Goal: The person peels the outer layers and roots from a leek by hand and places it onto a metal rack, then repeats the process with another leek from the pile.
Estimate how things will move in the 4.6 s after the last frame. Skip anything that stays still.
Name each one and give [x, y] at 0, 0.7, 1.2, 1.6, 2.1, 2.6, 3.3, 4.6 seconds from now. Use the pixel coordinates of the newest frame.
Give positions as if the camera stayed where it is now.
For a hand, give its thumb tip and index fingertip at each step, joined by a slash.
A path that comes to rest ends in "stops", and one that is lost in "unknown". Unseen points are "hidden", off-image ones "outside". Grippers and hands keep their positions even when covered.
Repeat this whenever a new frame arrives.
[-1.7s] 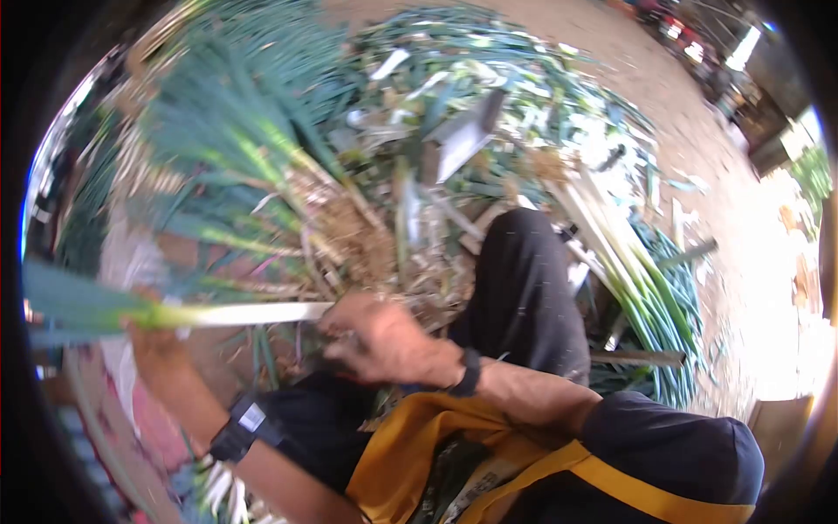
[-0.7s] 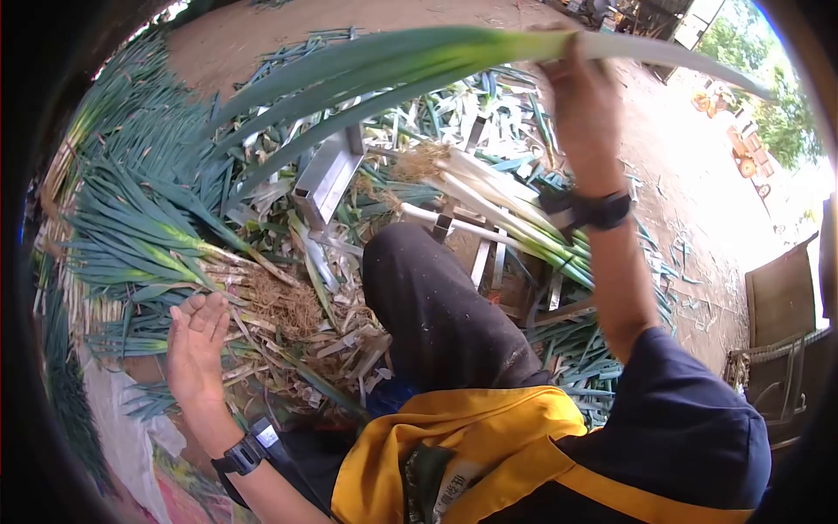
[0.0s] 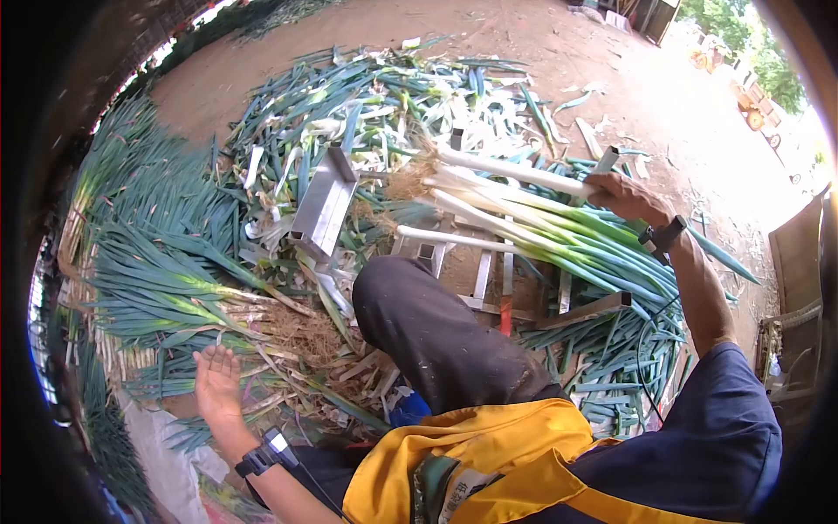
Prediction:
peeled leek with white stalk: [587, 191] [519, 203] stops
thick leafy leek with roots: [255, 282] [255, 282] [255, 282] [255, 282] [244, 296] [205, 341] [209, 438] [210, 434]
left hand: [195, 354]/[210, 347] [187, 363]/[201, 358] [156, 404]/[166, 397] [158, 431]/[165, 424] [160, 427]/[167, 420] [160, 433]/[170, 425] [158, 438]/[158, 425] [157, 445]/[161, 434]
right hand: [594, 196]/[588, 184] [366, 229]/[345, 222] [217, 300]/[225, 300] [297, 320]/[303, 309] [291, 328]/[300, 324] [259, 381]/[267, 387] [288, 457]/[277, 434] [242, 419]/[240, 406]

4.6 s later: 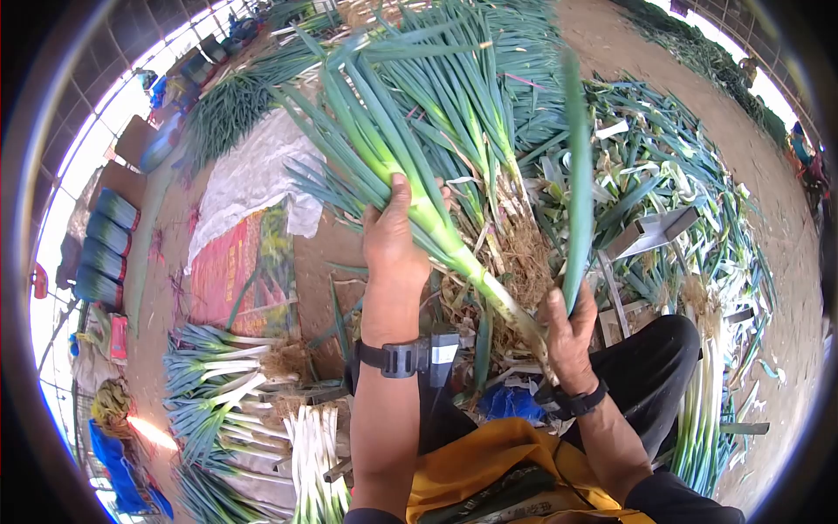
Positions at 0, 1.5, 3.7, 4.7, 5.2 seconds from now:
thick leafy leek with roots: [443, 238] [478, 247] [372, 217] [434, 222] [421, 227]
long green leek leaf: [577, 183] [508, 174] [648, 75] hidden hidden
left hand: [405, 175]/[413, 174] [459, 185]/[456, 170] [322, 168]/[368, 169] [416, 173]/[426, 172] [423, 179]/[429, 186]
right hand: [544, 292]/[549, 281] [480, 283]/[493, 249] [641, 142]/[664, 126] [453, 262]/[467, 227] [461, 270]/[476, 253]

